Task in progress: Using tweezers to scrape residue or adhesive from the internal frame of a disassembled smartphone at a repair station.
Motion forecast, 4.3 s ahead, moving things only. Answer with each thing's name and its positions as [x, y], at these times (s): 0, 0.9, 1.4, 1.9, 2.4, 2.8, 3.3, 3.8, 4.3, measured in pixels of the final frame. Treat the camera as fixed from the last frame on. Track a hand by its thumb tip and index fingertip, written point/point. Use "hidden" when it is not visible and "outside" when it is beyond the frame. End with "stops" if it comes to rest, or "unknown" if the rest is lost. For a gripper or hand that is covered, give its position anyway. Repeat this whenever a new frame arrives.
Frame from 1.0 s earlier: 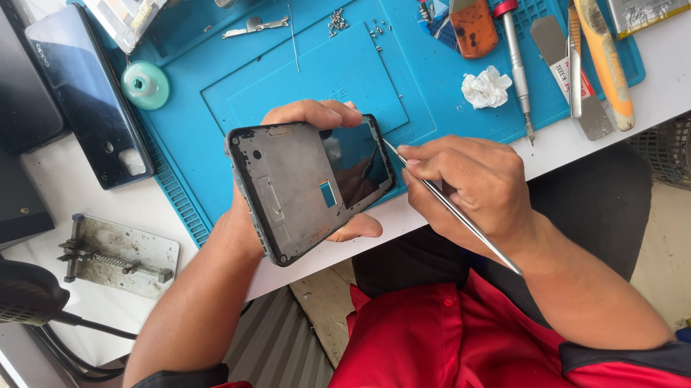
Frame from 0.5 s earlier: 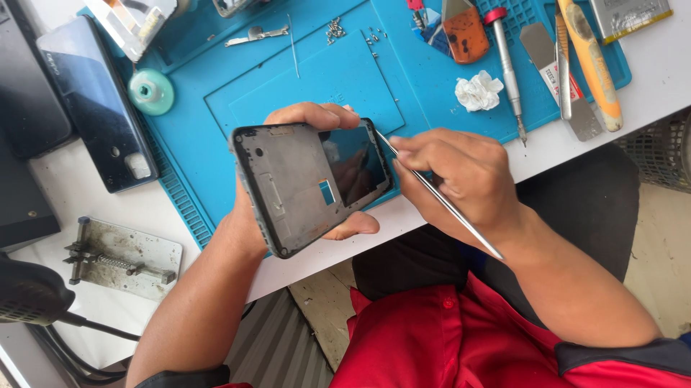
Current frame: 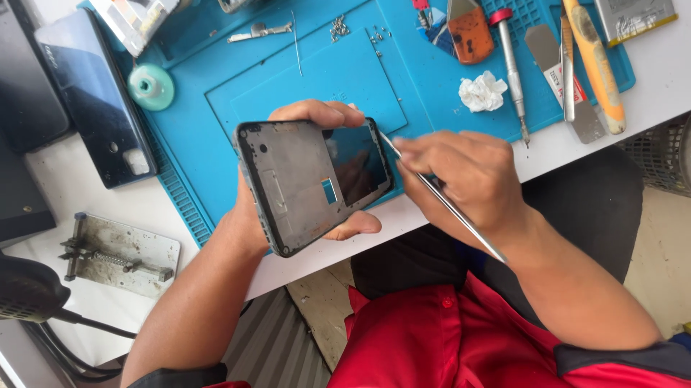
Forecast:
smartphone internal frame: [315, 184] [314, 182] [308, 165] [292, 135] [303, 139] [297, 135] [293, 144] [299, 174] [295, 152]
long metal tweezers: [443, 198] [447, 203] [437, 197] [455, 221] [452, 240] [453, 234] [450, 233] [461, 230] [447, 235]
left hand: [364, 233]/[335, 119] [362, 232]/[336, 115] [357, 220]/[334, 108] [317, 191]/[315, 95] [331, 199]/[335, 98] [316, 154]/[220, 26] [305, 148]/[226, 36] [343, 230]/[243, 102] [305, 163]/[223, 41]
right hand: [396, 162]/[410, 172] [396, 165]/[410, 175] [390, 158]/[404, 167] [403, 180]/[416, 192] [403, 183]/[417, 203] [405, 187]/[418, 202] [400, 195]/[406, 195] [406, 200]/[413, 198] [397, 197]/[408, 201]

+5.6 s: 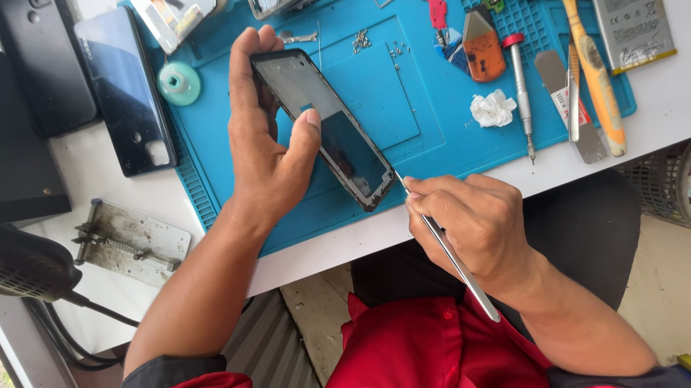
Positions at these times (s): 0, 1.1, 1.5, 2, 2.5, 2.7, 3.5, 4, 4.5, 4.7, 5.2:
long metal tweezers: [447, 247] [443, 253] [439, 236] [465, 236] [457, 228] [461, 237] [454, 229] [456, 224] [451, 224] [434, 208] [450, 220]
left hand: [306, 111]/[251, 40] [326, 150]/[228, 59] [316, 145]/[244, 51] [315, 140]/[240, 51] [314, 141]/[245, 51] [317, 140]/[245, 52] [312, 141]/[244, 49] [314, 141]/[246, 50] [316, 144]/[250, 50] stops
right hand: [407, 194]/[418, 206] [411, 197]/[420, 217] [400, 191]/[411, 200] [415, 200]/[423, 202] [405, 193]/[416, 195] [411, 197]/[420, 200] [404, 192]/[414, 196] [403, 191]/[413, 191] [399, 186]/[409, 190] [389, 170]/[399, 175] [403, 181]/[414, 187]

